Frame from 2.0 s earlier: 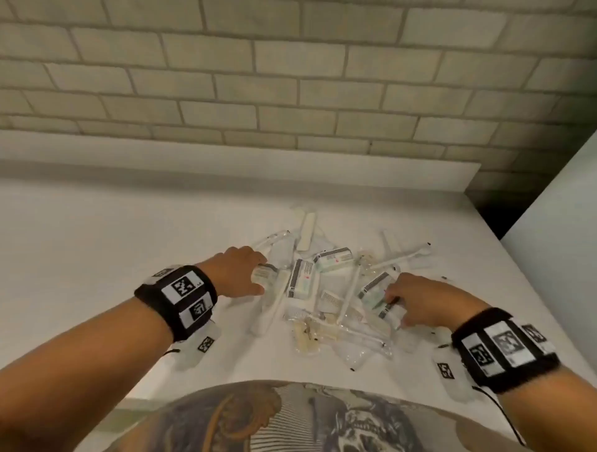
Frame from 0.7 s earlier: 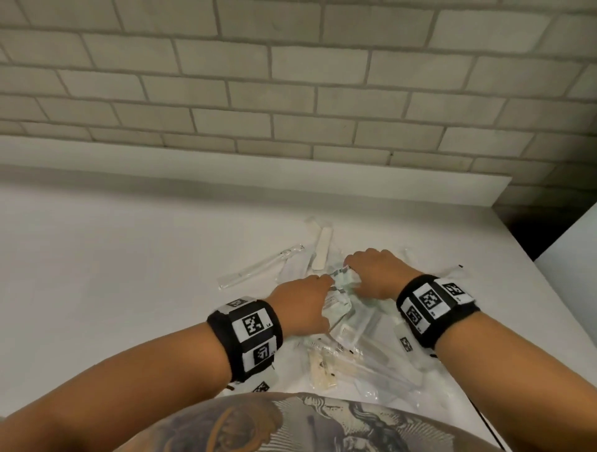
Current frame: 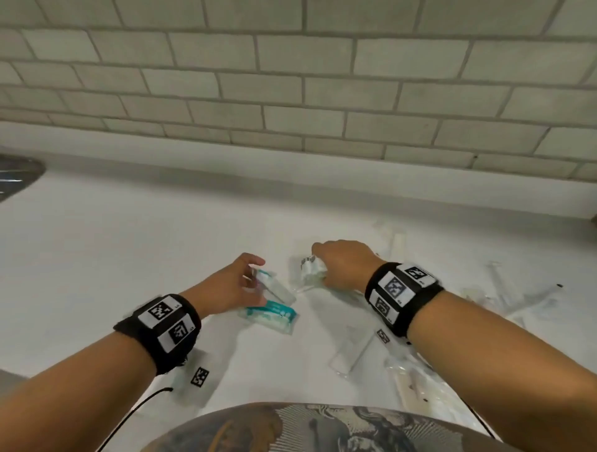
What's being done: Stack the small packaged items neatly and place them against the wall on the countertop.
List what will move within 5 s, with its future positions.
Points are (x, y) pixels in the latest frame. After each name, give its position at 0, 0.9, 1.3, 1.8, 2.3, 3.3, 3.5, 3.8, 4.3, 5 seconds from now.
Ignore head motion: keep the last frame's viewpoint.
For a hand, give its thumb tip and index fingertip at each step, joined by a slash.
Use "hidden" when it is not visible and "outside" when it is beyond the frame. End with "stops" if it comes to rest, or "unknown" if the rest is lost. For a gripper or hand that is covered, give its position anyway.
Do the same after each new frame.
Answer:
teal and white wipe pack: (271, 315) (281, 319) (304, 287) hidden hidden hidden hidden hidden hidden hidden
teal and white wipe pack: (312, 270) (368, 266) (368, 266) (368, 266) (352, 252) (267, 283) hidden hidden hidden hidden
teal and white wipe pack: hidden hidden hidden hidden (324, 269) (324, 269) (331, 266) (340, 263) (306, 289) (252, 277)
left hand: (266, 301)/(265, 265) (244, 267)/(272, 262) (265, 293)/(277, 272) (273, 305)/(283, 259) (268, 299)/(272, 279) (268, 314)/(274, 247) (272, 303)/(277, 275) (271, 303)/(274, 283) (271, 306)/(275, 285) (273, 299)/(278, 275)
right hand: (319, 274)/(316, 257) (297, 308)/(278, 295) (295, 303)/(314, 282) (274, 290)/(279, 264) (358, 268)/(362, 240) (276, 297)/(274, 268) (300, 272)/(315, 240) (359, 275)/(364, 249) (321, 305)/(329, 287) (331, 274)/(346, 251)

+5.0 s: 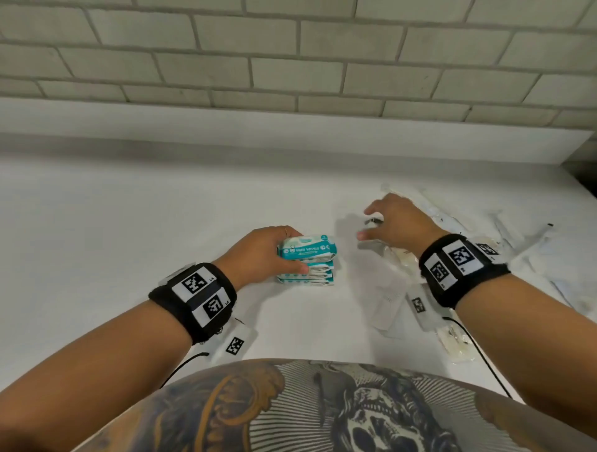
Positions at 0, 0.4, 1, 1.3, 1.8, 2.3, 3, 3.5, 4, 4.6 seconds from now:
stack of teal and white wipe packs: (307, 260) (308, 262) (303, 263) (303, 263) (305, 252) (310, 253) (311, 251) (319, 240) (323, 233) (313, 190)
teal and white wipe pack: (375, 225) (359, 264) (312, 231) hidden hidden hidden hidden hidden hidden hidden
left hand: (308, 270)/(306, 245) (307, 273)/(305, 248) (302, 236)/(284, 201) (279, 223)/(279, 247) (309, 278)/(281, 215) (310, 297)/(284, 229) (310, 292)/(291, 209) (311, 240)/(301, 228) (319, 218)/(316, 230) (310, 177)/(308, 188)
right hand: (356, 238)/(365, 214) (349, 248)/(356, 254) (316, 241)/(308, 219) (326, 204)/(332, 226) (312, 282)/(311, 213) (318, 297)/(330, 232) (321, 290)/(312, 213) (323, 240)/(316, 234) (332, 215)/(341, 239) (316, 177)/(320, 199)

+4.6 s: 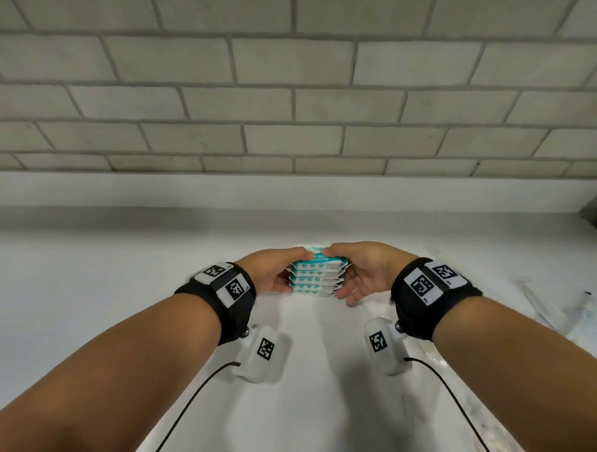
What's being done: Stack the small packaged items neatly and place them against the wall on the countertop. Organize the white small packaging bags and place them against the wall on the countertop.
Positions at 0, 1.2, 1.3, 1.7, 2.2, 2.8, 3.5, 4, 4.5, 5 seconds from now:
stack of teal and white wipe packs: (318, 272) (305, 198) stops
left hand: (313, 255)/(312, 264) (291, 213)/(286, 213) (292, 210)/(286, 210) (289, 215)/(284, 209) (289, 205)/(281, 196) (287, 192)/(284, 180) (293, 222)/(279, 201) (439, 401)/(433, 375) (470, 366)/(476, 343) (478, 377)/(445, 341)
right hand: (320, 254)/(325, 275) (321, 219)/(314, 212) (317, 216)/(316, 210) (315, 214)/(317, 210) (312, 209)/(318, 196) (314, 195)/(321, 181) (354, 240)/(354, 220) outside/(546, 422) (544, 372)/(501, 363) (522, 388)/(497, 353)

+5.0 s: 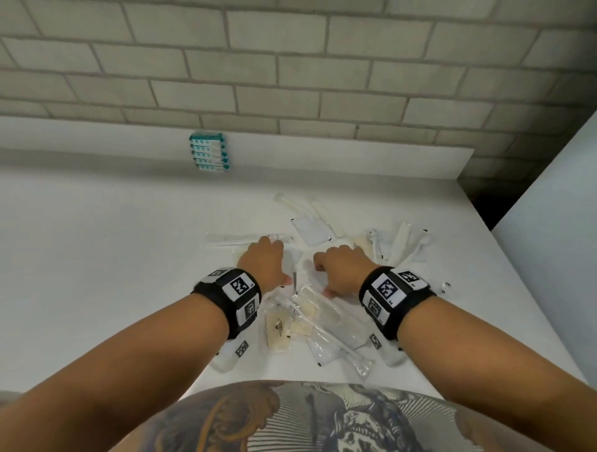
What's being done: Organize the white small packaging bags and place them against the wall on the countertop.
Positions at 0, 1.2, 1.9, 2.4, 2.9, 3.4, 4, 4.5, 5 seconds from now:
bunch of white sachets: hidden hidden hidden hidden hidden (322, 323) (270, 231) (246, 210) (212, 193)
bunch of white sachets: hidden (383, 278) (432, 267) (407, 278) (406, 251) (390, 249) (355, 256) (340, 182) (238, 216)
toothbrush in clear wrapper: (334, 337) (334, 337) (337, 336) (333, 293) (294, 281) (294, 281) (294, 281) (294, 281) hidden
left hand: (291, 279)/(278, 256) (332, 282)/(325, 278) (326, 360)/(342, 325) (340, 322)/(325, 299) (341, 323)/(329, 292) (334, 322)/(330, 282) (284, 229)/(289, 234) (255, 200)/(270, 209) (228, 208)/(241, 194)
right hand: (326, 290)/(319, 267) (393, 285)/(387, 283) (425, 283)/(420, 275) (416, 291)/(410, 266) (403, 263)/(402, 256) (398, 265)/(395, 258) (378, 280)/(364, 250) (327, 185)/(334, 169) (221, 178)/(230, 186)

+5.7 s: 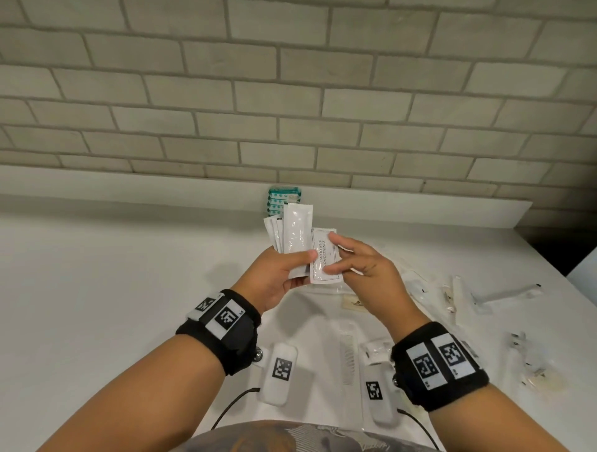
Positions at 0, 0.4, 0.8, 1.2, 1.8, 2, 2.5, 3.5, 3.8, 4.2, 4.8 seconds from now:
bunch of white sachets: (293, 235) (295, 239) (281, 236) (281, 238) (258, 233) (257, 231) (292, 250) (258, 230) (259, 227) (288, 243) (285, 250)
bunch of white sachets: (326, 255) (324, 263) (313, 256) (336, 240) (346, 269) (356, 266) (324, 244) (340, 261) (333, 269) (327, 261) (338, 244)
left hand: (316, 251)/(320, 238) (316, 256)/(321, 243) (297, 257)/(300, 242) (295, 247)/(297, 241) (282, 246)/(279, 241) (277, 244)/(278, 236) (316, 269)/(316, 257) (283, 244)/(275, 240) (283, 244)/(275, 233) (302, 250)/(306, 257) (295, 248)/(309, 247)
right hand: (340, 274)/(324, 269) (327, 247)/(334, 234) (303, 274)/(323, 225) (322, 242)/(327, 238) (335, 280)/(331, 270) (337, 267)/(343, 265) (315, 238)/(325, 229) (333, 263)/(325, 255) (319, 260)/(319, 254) (319, 266)/(316, 256) (327, 240)/(345, 225)

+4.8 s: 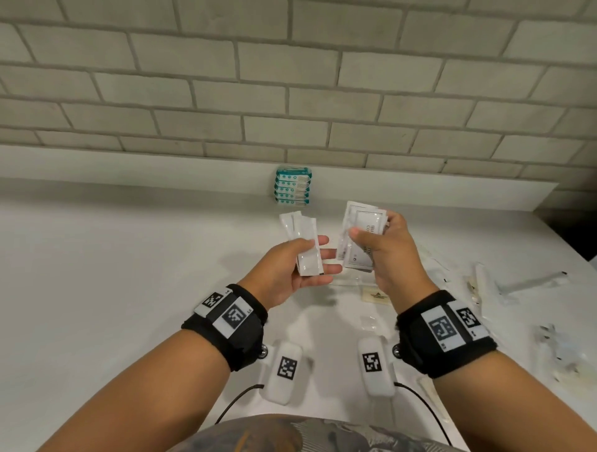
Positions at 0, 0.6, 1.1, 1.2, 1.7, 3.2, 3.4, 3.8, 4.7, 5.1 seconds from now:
bunch of white sachets: (303, 242) (278, 222) (286, 222) (295, 220) (314, 248) (316, 263) (338, 267) (404, 257) (367, 227) (343, 237)
bunch of white sachets: (362, 235) (362, 260) (366, 254) (339, 266) (370, 259) hidden hidden hidden hidden hidden
left hand: (316, 240)/(330, 238) (312, 249)/(302, 236) (310, 248)/(306, 235) (324, 246)/(317, 234) (308, 247)/(307, 252) (329, 248)/(334, 241) (347, 224)/(360, 233) (409, 231)/(425, 234) (375, 215)/(376, 198) (332, 217)/(335, 224)
right hand: (351, 230)/(370, 213) (351, 277)/(339, 258) (349, 253)/(347, 240) (326, 264)/(326, 250) (353, 255)/(359, 237) (322, 264)/(346, 197) (338, 343)/(336, 209) (394, 306)/(408, 176) (392, 218)/(372, 236) (353, 240)/(350, 242)

